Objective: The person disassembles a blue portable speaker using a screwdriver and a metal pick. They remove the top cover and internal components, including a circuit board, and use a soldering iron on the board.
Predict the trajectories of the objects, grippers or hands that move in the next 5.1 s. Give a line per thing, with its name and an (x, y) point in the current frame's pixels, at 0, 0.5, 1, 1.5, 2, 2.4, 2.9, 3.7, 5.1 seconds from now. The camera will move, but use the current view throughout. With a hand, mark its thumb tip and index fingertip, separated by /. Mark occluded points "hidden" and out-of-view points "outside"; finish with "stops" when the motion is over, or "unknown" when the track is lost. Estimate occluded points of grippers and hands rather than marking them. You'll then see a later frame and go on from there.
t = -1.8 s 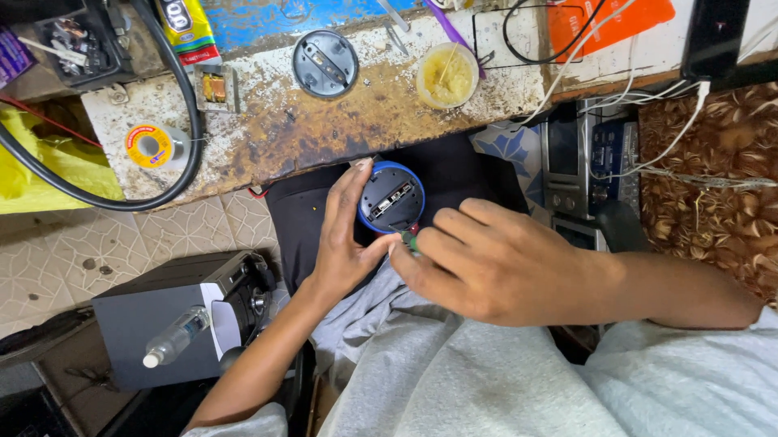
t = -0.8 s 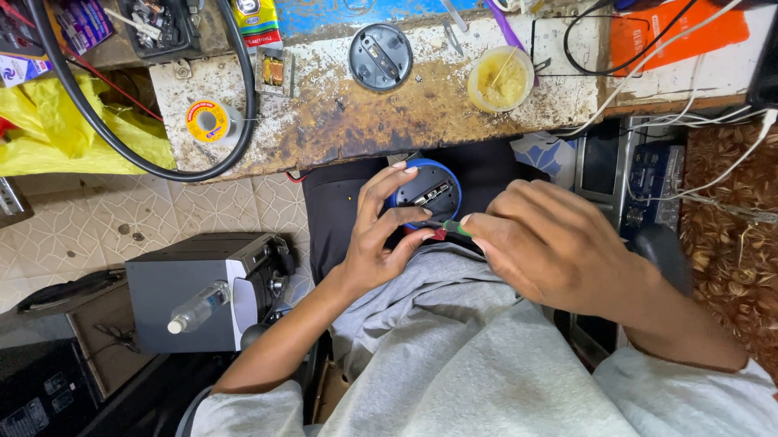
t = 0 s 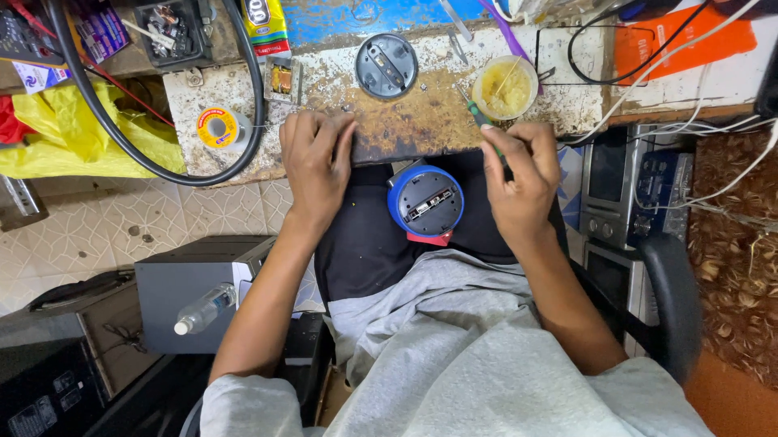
green-handled screwdriver: (478, 115) (462, 106) (459, 101) (460, 99) (462, 99) (460, 98) (458, 99) hidden (465, 108)
round black speaker cover: (430, 203) (430, 203) (430, 203) (430, 203) (430, 203) (430, 203) (430, 203) (430, 203) (435, 234)
long metal pick: (455, 19) (455, 19) (455, 19) (455, 19) (455, 19) (455, 19) (455, 19) (455, 19) outside
left hand: (357, 126)/(351, 121) (438, 206)/(437, 175) (493, 220)/(469, 193) (484, 194)/(452, 192) (479, 177)/(451, 183) (478, 170)/(448, 180) (481, 177)/(446, 180) (473, 170)/(443, 177) (487, 197)/(449, 199)
right hand: (490, 136)/(486, 124) (466, 141)/(463, 121) (466, 140)/(463, 118) (467, 138)/(464, 117) (470, 137)/(465, 118) (471, 136)/(464, 118) (466, 137)/(459, 118) (467, 57)/(459, 45) outside

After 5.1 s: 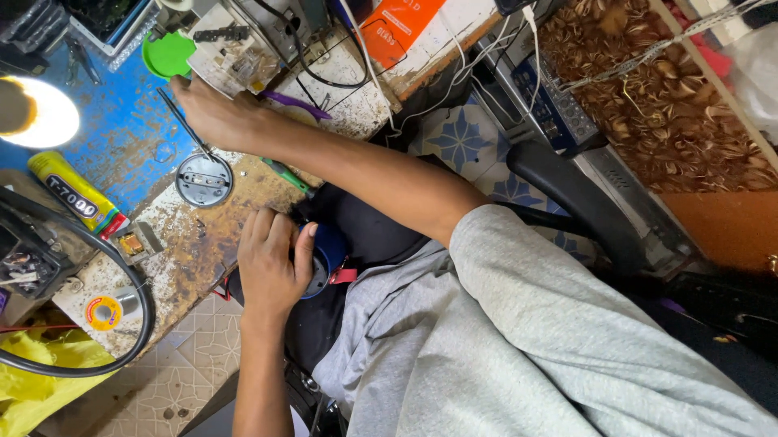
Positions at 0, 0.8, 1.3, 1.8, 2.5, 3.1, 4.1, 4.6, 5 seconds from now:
round black speaker cover: (315, 273) (291, 280) (223, 291) (198, 273) (172, 262) (127, 199) hidden hidden hidden
green circuit board: hidden (303, 257) (303, 257) (298, 264) (303, 263) (307, 263) (322, 263) (323, 267) (322, 271)
long metal pick: (182, 120) (182, 146) (182, 146) (182, 146) (182, 146) (182, 146) hidden hidden hidden
left hand: (311, 225)/(291, 243) (240, 253)/(248, 277) (118, 293)/(177, 293) (123, 275)/(131, 287) (116, 276)/(114, 282) (105, 235)/(107, 229) (272, 286)/(269, 272) (274, 289)/(271, 278) (270, 291)/(268, 281)
right hand: (204, 103)/(182, 89) (213, 160)/(183, 145) (311, 225)/(293, 221) (279, 263)/(270, 260) (282, 263)/(280, 259) (296, 270)/(287, 265) (330, 269)/(322, 265) (325, 259)/(324, 244) (326, 263)/(326, 247)

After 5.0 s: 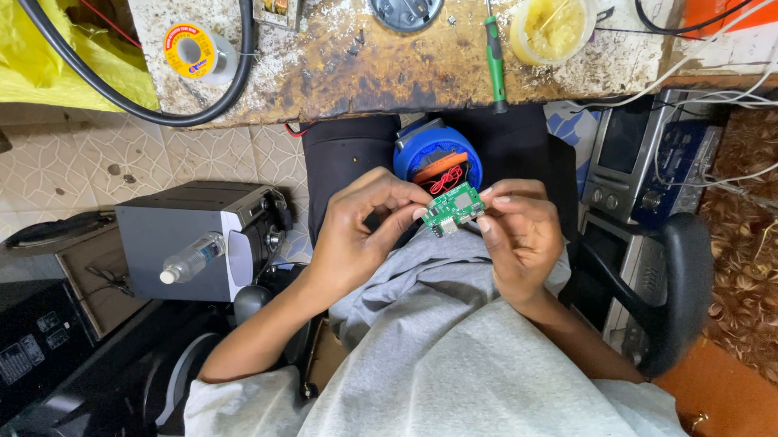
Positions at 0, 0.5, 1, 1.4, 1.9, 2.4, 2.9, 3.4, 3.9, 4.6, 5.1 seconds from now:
green circuit board: (452, 209) (445, 202) (447, 197) (451, 196) (451, 194) (456, 193) (447, 194) stops
left hand: (424, 206)/(431, 196) (415, 195)/(426, 186) (422, 190)/(428, 175) (424, 193)/(432, 179) (427, 193)/(433, 178) (429, 202)/(435, 186) (423, 196)/(429, 180) stops
right hand: (485, 215)/(502, 202) (473, 217)/(490, 199) (468, 213)/(487, 202) (473, 213)/(481, 206) (476, 211)/(491, 200) (470, 199)/(477, 199) (475, 194)/(475, 204) (482, 195)/(479, 202) (484, 200)/(482, 207) (488, 201)/(484, 205) (480, 219)/(491, 205)

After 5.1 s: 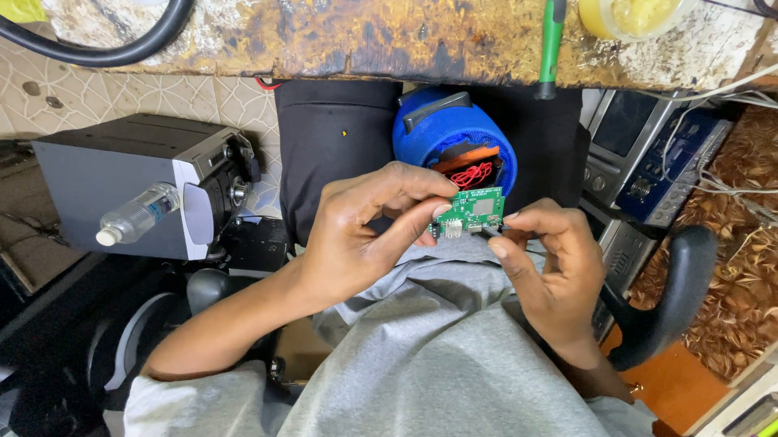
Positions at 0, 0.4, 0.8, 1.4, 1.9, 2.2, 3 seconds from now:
green circuit board: (470, 211) (470, 211) (470, 211) (471, 210) (472, 211) (470, 210) (464, 193)
left hand: (443, 211)/(452, 193) (444, 210)/(453, 193) (443, 208)/(452, 194) (443, 210)/(452, 193) (443, 208)/(452, 193) (443, 208)/(452, 193) (425, 195)/(436, 164)
right hand: (501, 240)/(515, 222) (493, 239)/(515, 222) (498, 234)/(510, 230) (498, 240)/(508, 236) (500, 241)/(508, 237) (499, 241)/(506, 237) (495, 229)/(499, 223)

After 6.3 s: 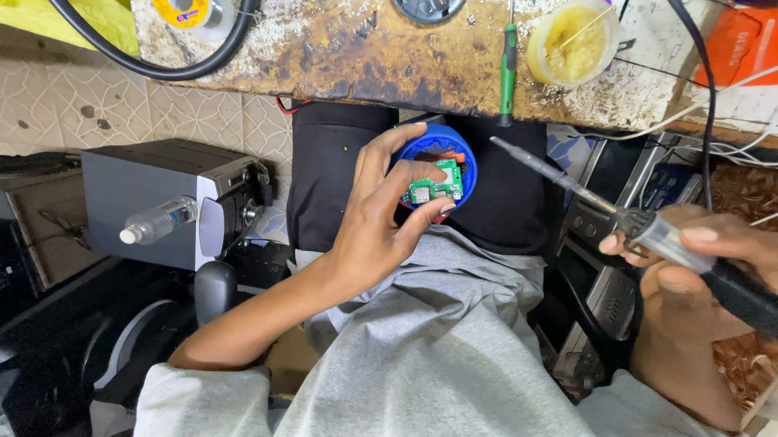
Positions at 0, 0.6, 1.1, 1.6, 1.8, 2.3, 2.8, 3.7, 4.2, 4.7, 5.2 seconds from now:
green circuit board: (434, 182) (438, 177) (437, 175) (427, 171) (424, 171) (425, 171) (426, 170) (431, 204) (439, 206) (422, 210) (422, 215)
soldering iron: (650, 233) (620, 213) (608, 206) (649, 236) (615, 261) (583, 253) (583, 251) (605, 269) (607, 217) (596, 235) (569, 213)
left hand: (444, 197)/(441, 180) (452, 204)/(442, 181) (448, 203)/(440, 180) (430, 194)/(427, 177) (423, 193)/(423, 178) (423, 193)/(423, 178) (423, 193)/(423, 177) (434, 228)/(432, 210) (444, 224)/(436, 216) (426, 225)/(420, 221) (424, 227)/(416, 226)
right hand: (729, 277)/(733, 255) (653, 221)/(656, 199) (637, 218)/(640, 191) (741, 241)/(680, 232) (618, 272)/(626, 259) (598, 278)/(608, 245) (592, 266)/(605, 236) (613, 268)/(616, 265) (634, 233)/(636, 207) (624, 220)/(620, 232) (604, 196)/(597, 204)

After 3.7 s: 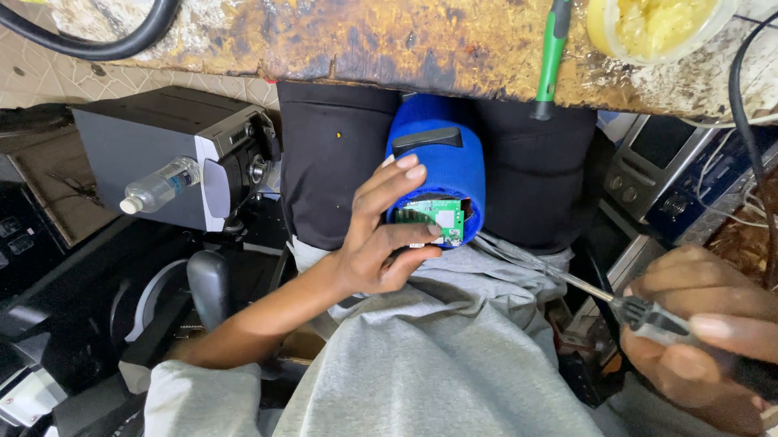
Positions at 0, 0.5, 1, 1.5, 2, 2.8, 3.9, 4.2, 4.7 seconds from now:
soldering iron: (644, 316) (659, 258) (640, 278) (610, 246) (613, 261) (606, 256) (606, 247) (602, 238) (599, 232)
left hand: (436, 253)/(436, 230) (448, 253)/(438, 244) (427, 245)/(421, 240) (426, 246)/(417, 243) (429, 248)/(420, 243) (432, 248)/(419, 242) (431, 250)/(423, 241) stops
right hand: (655, 318)/(658, 311) (693, 286)/(703, 255) (684, 273)/(673, 274) (662, 240)/(649, 233) (674, 269)/(650, 247) (649, 251)/(648, 245) (634, 230)/(640, 250) (632, 217)/(643, 229) (634, 210)/(639, 216)

